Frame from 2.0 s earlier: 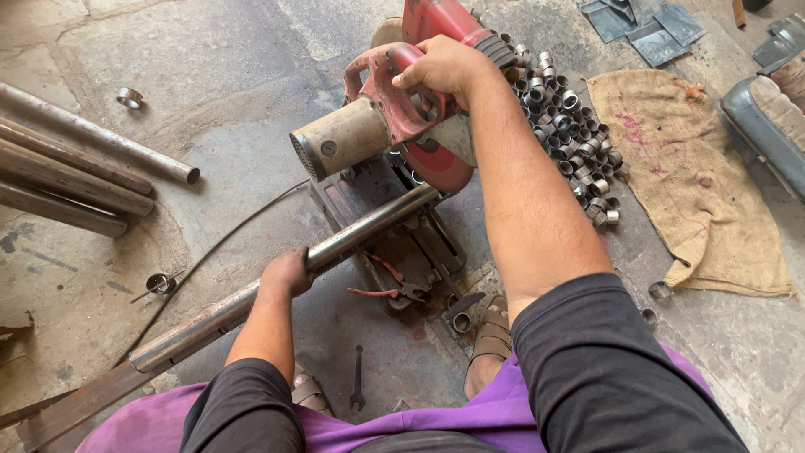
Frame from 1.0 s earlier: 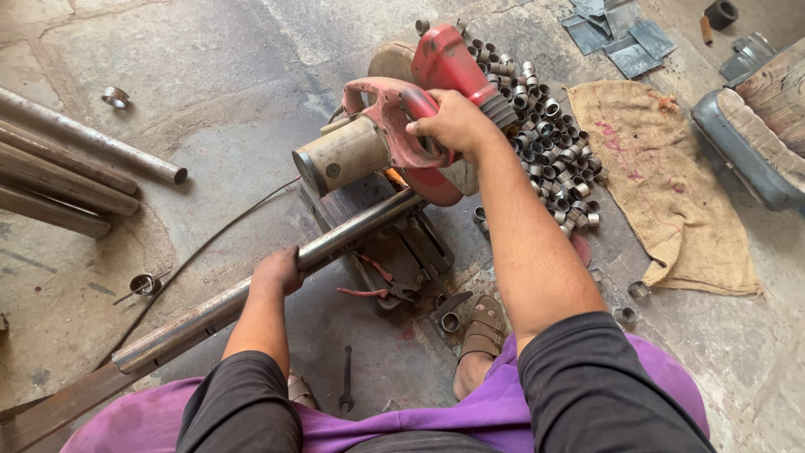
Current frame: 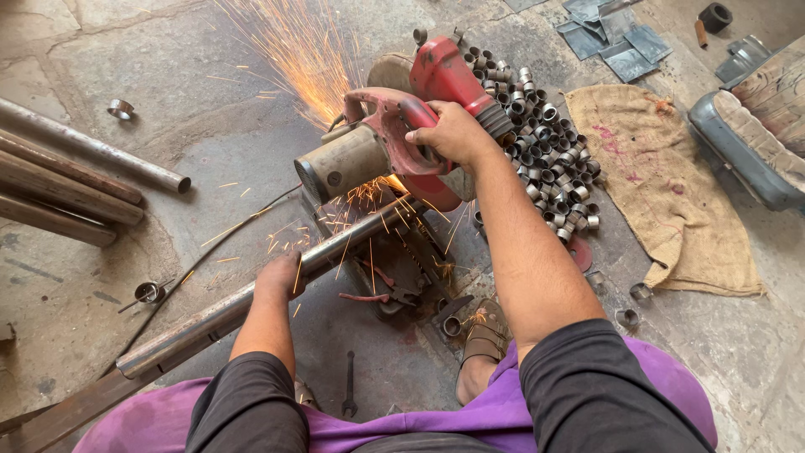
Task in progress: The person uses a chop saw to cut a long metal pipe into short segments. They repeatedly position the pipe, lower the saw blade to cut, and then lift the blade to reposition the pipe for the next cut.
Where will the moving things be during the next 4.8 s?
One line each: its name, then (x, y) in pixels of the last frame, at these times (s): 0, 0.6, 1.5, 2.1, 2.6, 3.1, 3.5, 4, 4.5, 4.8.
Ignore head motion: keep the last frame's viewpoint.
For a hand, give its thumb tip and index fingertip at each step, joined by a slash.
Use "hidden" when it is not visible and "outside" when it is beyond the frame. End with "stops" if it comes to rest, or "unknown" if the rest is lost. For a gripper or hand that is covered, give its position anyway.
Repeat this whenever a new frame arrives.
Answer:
red chop saw: (402, 147) (404, 149) (403, 152) (405, 157) (407, 162) (406, 166) (408, 168) (409, 170) stops
right hand: (408, 141)/(411, 119) (412, 143)/(412, 123) (414, 153)/(417, 135) (418, 162)/(420, 133) (423, 173)/(425, 144) (424, 183)/(427, 149) (429, 190)/(432, 157) (430, 195)/(435, 161) (433, 201)/(437, 168) (438, 210)/(445, 176)

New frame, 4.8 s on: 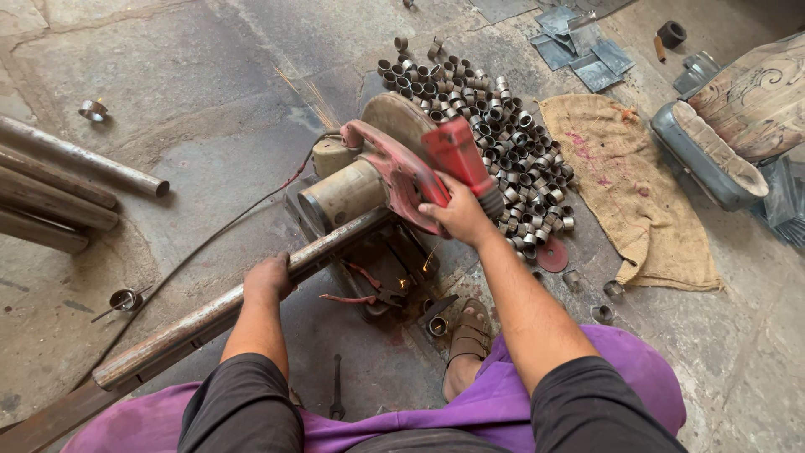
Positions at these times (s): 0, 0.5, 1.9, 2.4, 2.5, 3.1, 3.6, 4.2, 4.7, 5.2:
long metal pipe: (249, 292) (262, 282) (272, 272) (224, 279) (225, 278) (251, 273) (251, 271) (275, 257) (220, 289) (258, 282)
red chop saw: (395, 176) (389, 138) (381, 121) (380, 120) (379, 120) (371, 118) stops
left hand: (293, 286)/(286, 264) (279, 283)/(280, 266) (291, 276)/(287, 259) (249, 283)/(244, 257) (251, 282)/(246, 254) (271, 275)/(261, 249) (274, 268)/(265, 240) (311, 242)/(318, 219) (246, 289)/(242, 259) (273, 284)/(277, 254)
right hand: (422, 211)/(428, 177) (393, 122)/(392, 104) (374, 85)/(374, 71) (374, 83)/(374, 66) (372, 81)/(372, 68) (357, 67)/(358, 63) (359, 63)/(358, 62) (360, 66)/(360, 62) (359, 69)/(362, 62) (360, 76)/(359, 61)

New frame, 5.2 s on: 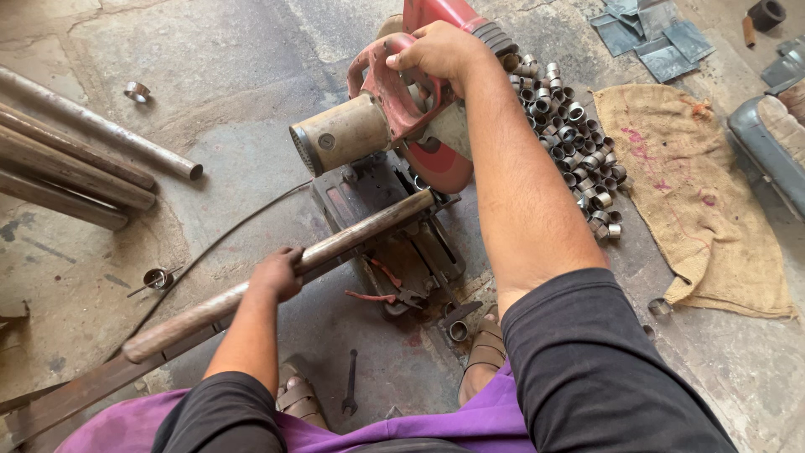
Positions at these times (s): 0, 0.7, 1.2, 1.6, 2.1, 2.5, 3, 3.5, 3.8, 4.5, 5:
red chop saw: (404, 113) (402, 119) (404, 130) (403, 137) (401, 140) (401, 141) (402, 143) (401, 145) (403, 147) (405, 149) (405, 154)
left hand: (296, 277)/(302, 247) (319, 270)/(310, 248) (319, 269)/(309, 247) (316, 270)/(307, 248) stops
right hand: (393, 66)/(394, 49) (399, 87)/(402, 80) (412, 115)/(413, 109) (414, 132)/(416, 118) (410, 133)/(413, 118) (411, 133)/(415, 119) (411, 137)/(414, 118) (413, 142)/(415, 121) (415, 144)/(418, 123) (421, 155)/(425, 128) (421, 167)/(426, 134)

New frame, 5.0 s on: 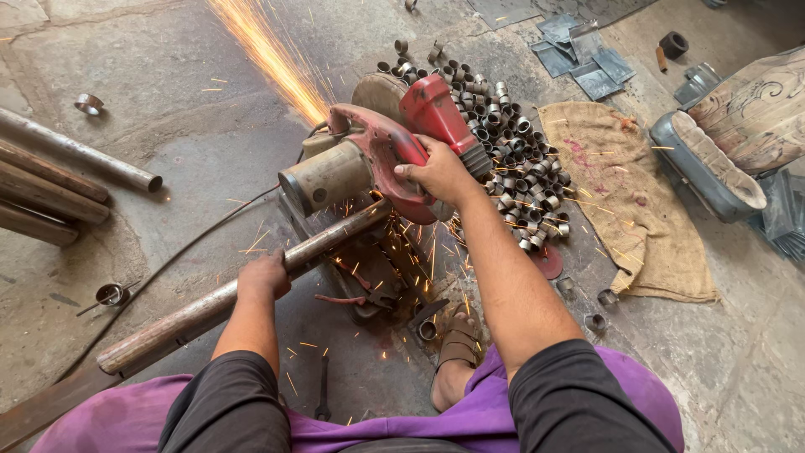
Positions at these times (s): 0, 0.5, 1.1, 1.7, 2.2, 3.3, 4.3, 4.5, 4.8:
red chop saw: (380, 160) (381, 163) (381, 165) (380, 170) (381, 172) (383, 167) (370, 132) stops
right hand: (396, 172)/(399, 141) (400, 178)/(403, 147) (402, 184)/(407, 153) (405, 194)/(412, 163) (406, 198)/(413, 165) (409, 191)/(410, 155) (372, 103)/(372, 92) stops

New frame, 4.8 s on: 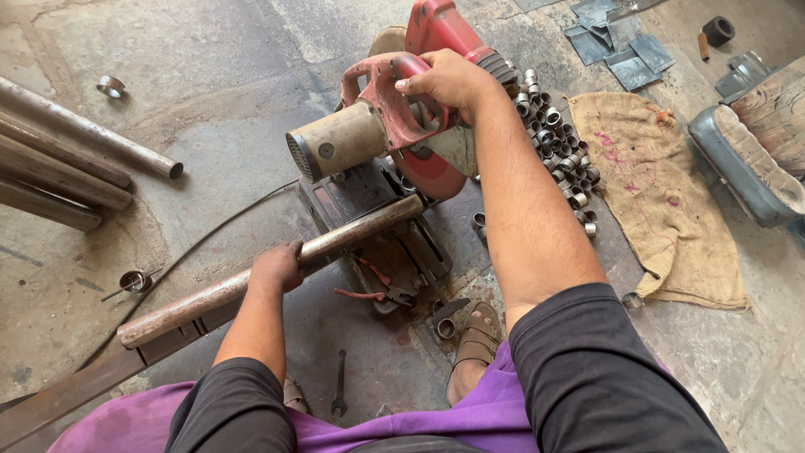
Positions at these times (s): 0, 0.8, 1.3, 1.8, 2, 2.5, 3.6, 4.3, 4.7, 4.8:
red chop saw: (396, 122) (395, 123) (394, 120) (395, 129) (395, 133) (399, 140) (398, 145) stops
right hand: (399, 90)/(400, 79) (398, 92)/(399, 81) (396, 92)/(397, 79) (404, 118)/(401, 95) (406, 126)/(404, 101) (409, 138)/(409, 116) (410, 140)/(412, 116) (413, 145)/(418, 116) (416, 151)/(419, 123) (416, 152)/(420, 123)

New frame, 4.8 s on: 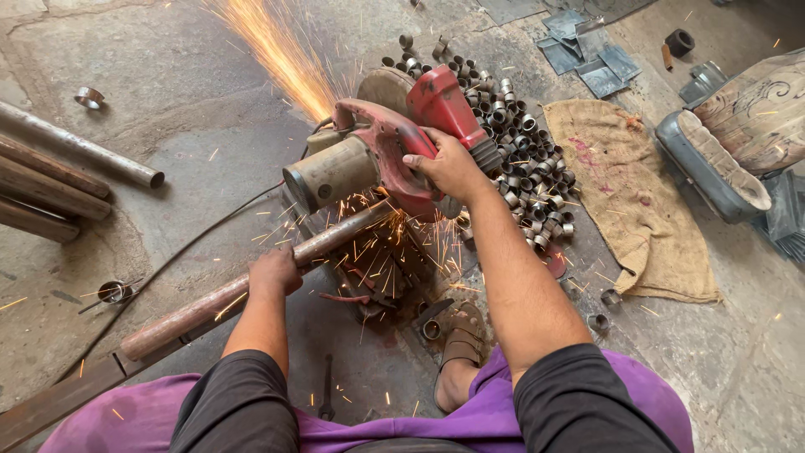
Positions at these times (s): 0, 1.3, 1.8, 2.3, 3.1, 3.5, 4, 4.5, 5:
long metal pipe: (262, 276) (261, 278) (261, 280) (262, 281) (264, 277) (267, 270) (276, 265) stops
red chop saw: (390, 156) (391, 167) (392, 170) (393, 173) (393, 165) (381, 128) (375, 120) stops
left hand: (294, 273)/(287, 255) (294, 272)/(289, 254) (291, 273)/(290, 253) (299, 274)/(292, 254) (297, 274)/(291, 248) (262, 282)/(264, 264) (276, 276)/(275, 260) (275, 271)/(274, 254) (271, 280)/(265, 259)
right hand: (405, 161)/(408, 133) (412, 195)/(418, 157) (416, 200)/(423, 165) (417, 203)/(425, 167) (415, 191)/(425, 143) (383, 99)/(397, 57) (373, 81)/(382, 42) stops

